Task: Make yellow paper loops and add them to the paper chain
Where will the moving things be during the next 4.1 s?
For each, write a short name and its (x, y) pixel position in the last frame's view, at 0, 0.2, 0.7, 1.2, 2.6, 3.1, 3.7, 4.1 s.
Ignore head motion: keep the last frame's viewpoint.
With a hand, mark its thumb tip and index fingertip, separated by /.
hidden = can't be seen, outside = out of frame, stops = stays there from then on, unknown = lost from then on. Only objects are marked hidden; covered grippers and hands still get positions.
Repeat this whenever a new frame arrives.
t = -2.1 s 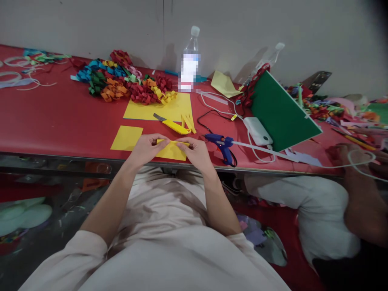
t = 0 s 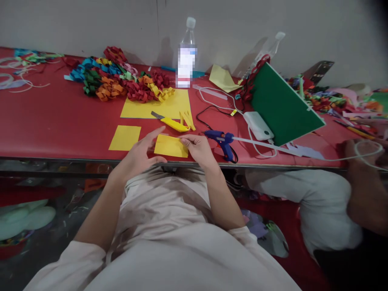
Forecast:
left hand: (168, 155)/(163, 129) (172, 150)/(167, 130) (169, 140)/(166, 136) (167, 140)/(163, 144) (173, 145)/(168, 131) (172, 139)/(165, 141) (169, 140)/(168, 137) (171, 141)/(167, 139)
right hand: (180, 139)/(176, 140) (178, 140)/(175, 141) (176, 144)/(173, 138) (178, 141)/(175, 140) (180, 139)/(176, 141) (175, 146)/(175, 138) stops

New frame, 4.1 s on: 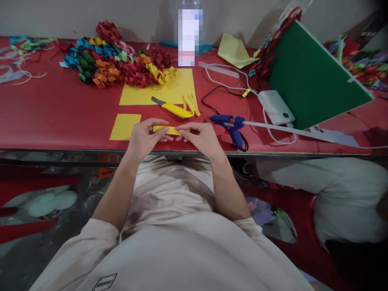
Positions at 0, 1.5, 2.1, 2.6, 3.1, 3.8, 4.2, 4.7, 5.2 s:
yellow paper piece: (170, 131) (172, 135) (172, 146) (172, 144) (173, 141) (173, 147) stops
left hand: (172, 128)/(168, 126) (166, 132)/(171, 131) (161, 153)/(164, 148) (173, 140)/(171, 137) (173, 145)/(177, 138) (172, 143)/(172, 142) (170, 142)/(173, 138) stops
right hand: (179, 132)/(175, 128) (179, 131)/(173, 132) (185, 153)/(179, 145) (183, 141)/(182, 142) (183, 139)/(186, 142) (180, 144)/(182, 143) (180, 142)/(174, 140) (184, 145)/(174, 140) (174, 140)/(175, 143)

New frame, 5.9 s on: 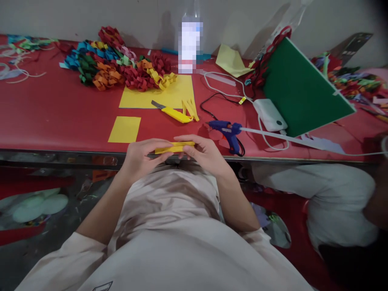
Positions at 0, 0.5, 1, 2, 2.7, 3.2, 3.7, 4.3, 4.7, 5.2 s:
yellow paper piece: (174, 147) (173, 144) (175, 148) (175, 151) (175, 146) (175, 146) (176, 146) (176, 150) (172, 155) (171, 152)
left hand: (172, 153)/(173, 147) (173, 145)/(171, 139) (170, 145)/(171, 143) (173, 155)/(174, 151) (173, 146)/(171, 143) (172, 143)/(171, 141) (175, 146)/(174, 144) (174, 150)/(175, 150) (176, 155)/(174, 156) (169, 150)/(168, 155)
right hand: (181, 147)/(174, 141) (181, 148)/(178, 146) (180, 143)/(176, 145) (179, 149)/(175, 148) (178, 150)/(176, 144) (181, 146)/(177, 144) (182, 146)/(177, 145) (179, 149)/(177, 153) (175, 156)/(176, 159) (178, 158)/(177, 164)

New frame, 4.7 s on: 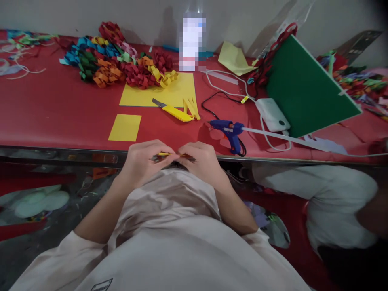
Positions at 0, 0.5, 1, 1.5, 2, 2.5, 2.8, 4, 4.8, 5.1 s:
yellow paper piece: (172, 154) (171, 151) (171, 149) (174, 144) (171, 143) (174, 145) (175, 143) (174, 135) stops
blue hot glue gun: (230, 131) (230, 131) (230, 131) (230, 131) (230, 131) (230, 131) (230, 131) (197, 134) (194, 137) (201, 134)
left hand: (177, 154)/(175, 155) (169, 149)/(168, 154) (157, 143)/(157, 150) (150, 147)/(163, 144) (157, 151)/(163, 144) (167, 144)/(167, 142) (165, 141)/(166, 141) (165, 140)/(167, 133) stops
right hand: (176, 155)/(177, 158) (178, 158)/(177, 164) (184, 152)/(184, 158) (197, 145)/(187, 138) (189, 148)/(183, 140) (186, 142)/(183, 141) (187, 138)/(183, 137) (198, 143)/(202, 146) (194, 145)/(199, 150) (201, 142)/(206, 148)

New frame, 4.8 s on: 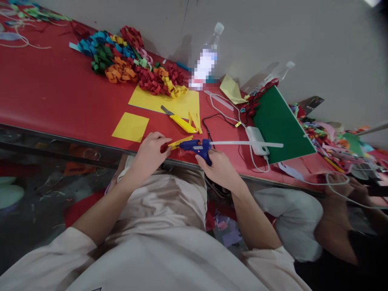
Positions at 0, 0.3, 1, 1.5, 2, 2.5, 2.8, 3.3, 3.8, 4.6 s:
yellow paper piece: (179, 142) (179, 143) (180, 144) (179, 144) (177, 144) (175, 149) (175, 151) (174, 154) (180, 159) (179, 167)
blue hot glue gun: (199, 148) (206, 146) (225, 148) (230, 150) stops
left hand: (169, 146)/(172, 140) (169, 146)/(172, 140) (169, 145)/(172, 142) (168, 142)/(171, 143) (166, 142)/(170, 142) (165, 153)/(170, 145) (171, 152)/(173, 148) (169, 163)/(175, 151) (169, 162)/(173, 159) (170, 163)/(173, 165)
right hand: (198, 156)/(200, 160) (203, 154)/(206, 160) (219, 153)/(220, 159) (238, 169)/(238, 170) (190, 143)/(186, 143) (186, 156)/(182, 146) (183, 156)/(181, 151) (178, 163)/(176, 151) (187, 165)/(187, 157) (188, 171)/(186, 173)

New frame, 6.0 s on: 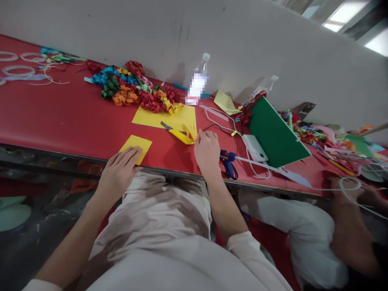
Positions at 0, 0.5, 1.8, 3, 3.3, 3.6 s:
yellow paper piece: (135, 150) (175, 158) (178, 162) (178, 167) (180, 160) (182, 158)
left hand: (138, 166)/(143, 152) (173, 152)/(169, 152) (179, 153)/(176, 150) (179, 157)/(176, 156) (177, 164)/(178, 145) (180, 162)/(182, 152)
right hand: (201, 137)/(197, 133) (181, 156)/(179, 155) (183, 154)/(180, 153) (181, 157)/(179, 159) (186, 153)/(183, 155) (186, 153)/(183, 154)

